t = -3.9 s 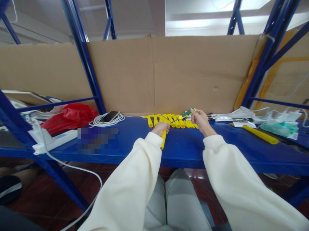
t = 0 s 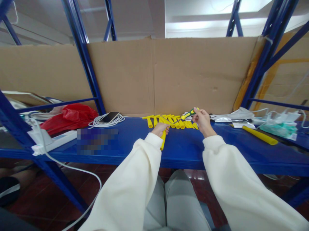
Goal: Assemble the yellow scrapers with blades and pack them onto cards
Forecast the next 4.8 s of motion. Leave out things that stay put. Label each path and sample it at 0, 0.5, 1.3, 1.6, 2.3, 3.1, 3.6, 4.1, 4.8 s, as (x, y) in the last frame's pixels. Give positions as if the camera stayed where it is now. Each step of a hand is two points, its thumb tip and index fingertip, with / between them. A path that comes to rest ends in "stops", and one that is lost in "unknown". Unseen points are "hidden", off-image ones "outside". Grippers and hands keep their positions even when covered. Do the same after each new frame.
green and yellow screwdriver: (188, 115) (183, 121) (179, 129) stops
yellow scraper: (164, 137) (163, 136) (164, 136) (166, 131) (167, 119) stops
left hand: (169, 126)/(169, 124) (170, 125)/(169, 124) (170, 126)/(171, 124) (172, 123)/(170, 117) (171, 126)/(174, 117) (171, 129)/(177, 123) stops
right hand: (191, 105)/(196, 112) (185, 114)/(189, 117) (192, 125)/(190, 124) (201, 125)/(199, 122) (201, 127)/(200, 126) (200, 126)/(199, 125) (196, 128)/(199, 125) (195, 126)/(196, 125) (180, 125)/(181, 126)

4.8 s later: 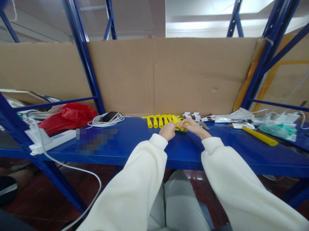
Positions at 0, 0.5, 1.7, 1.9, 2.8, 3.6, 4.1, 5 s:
yellow scraper: (178, 123) (178, 123) (179, 121) (179, 121) (172, 128) (172, 128) (172, 129) (174, 132)
left hand: (173, 128)/(178, 123) (172, 127)/(178, 122) (170, 128)/(179, 118) (170, 128)/(179, 119) (177, 125)/(173, 114) (177, 126)/(171, 114) (178, 127)/(171, 115) (183, 131)/(179, 119)
right hand: (180, 125)/(181, 126) (180, 124)/(180, 125) (181, 116)/(185, 121) (180, 116)/(185, 121) (202, 125)/(202, 126) (203, 127)/(203, 126) unknown

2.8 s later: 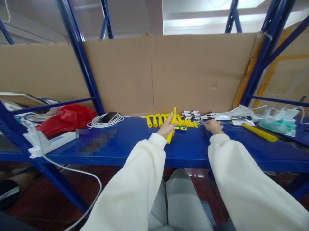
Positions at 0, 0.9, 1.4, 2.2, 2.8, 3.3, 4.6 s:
left hand: (177, 123)/(172, 113) (177, 125)/(171, 113) (178, 125)/(171, 114) (183, 129)/(179, 118) (182, 130)/(178, 119) (183, 129)/(179, 118) (181, 131)/(179, 118)

